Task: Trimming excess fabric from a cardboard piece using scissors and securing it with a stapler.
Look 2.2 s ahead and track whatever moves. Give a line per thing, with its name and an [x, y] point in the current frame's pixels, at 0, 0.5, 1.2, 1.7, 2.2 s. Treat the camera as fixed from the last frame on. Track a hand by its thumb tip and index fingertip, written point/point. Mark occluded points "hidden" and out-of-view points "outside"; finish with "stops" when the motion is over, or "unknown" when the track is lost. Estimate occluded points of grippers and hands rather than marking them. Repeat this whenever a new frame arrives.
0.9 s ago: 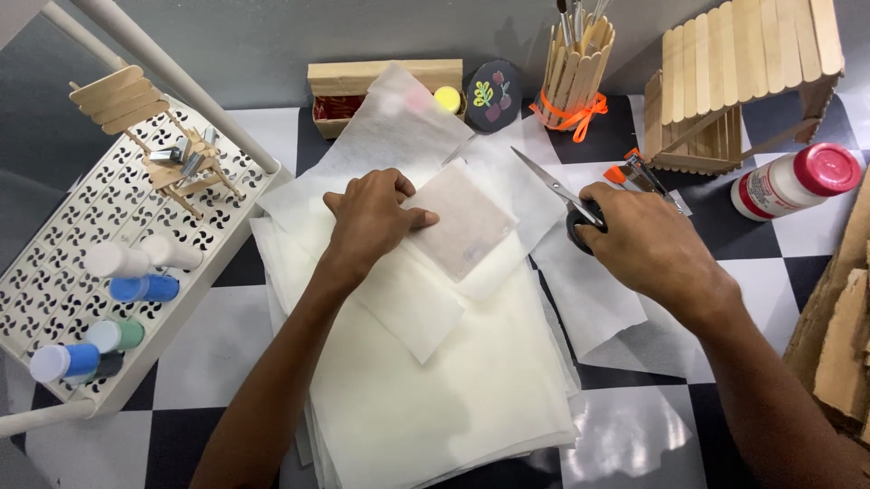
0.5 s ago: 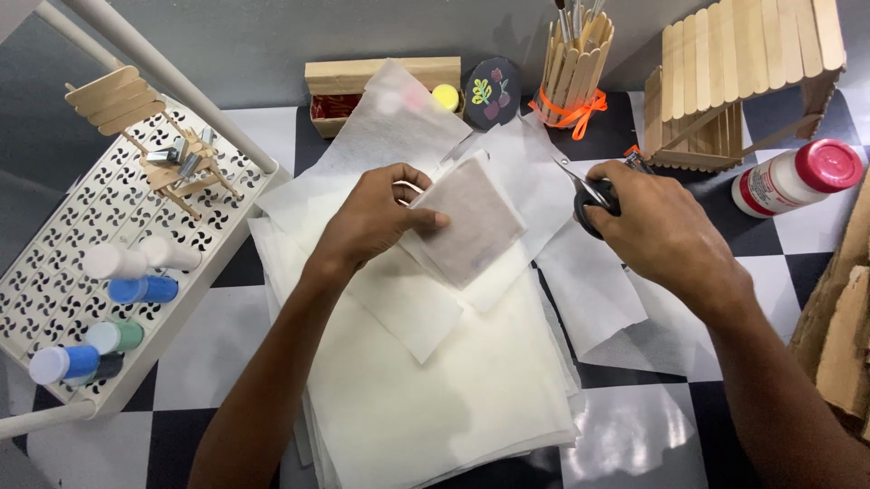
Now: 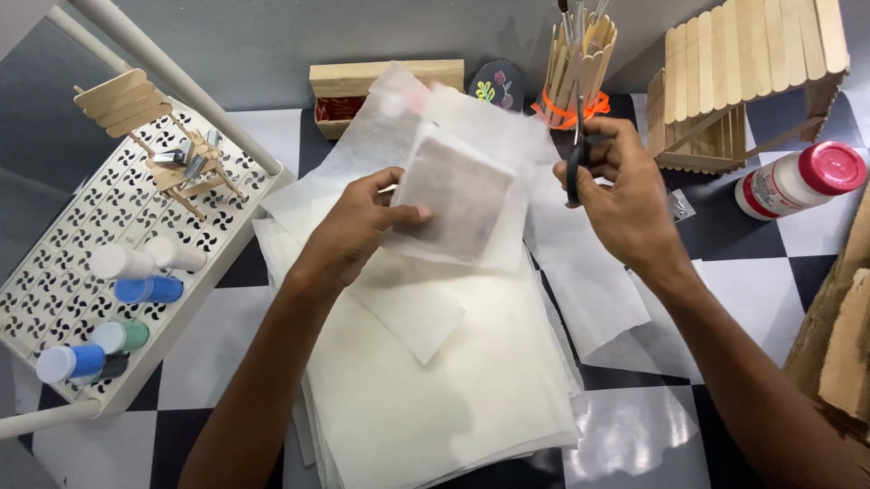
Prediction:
cardboard square wrapped in white fabric: [454, 198] [419, 216] [424, 224] [446, 234] [451, 233]
black-handled scissors: [578, 149] [523, 200] [543, 218] stops
left hand: [425, 215]/[429, 186] [402, 230]/[394, 195] [413, 233]/[406, 206] [429, 230]/[429, 218] [421, 233]/[431, 220]
right hand: [558, 167]/[581, 129] [538, 232]/[548, 189] [497, 223]/[527, 161] [465, 244]/[479, 205] [481, 233]/[482, 205]

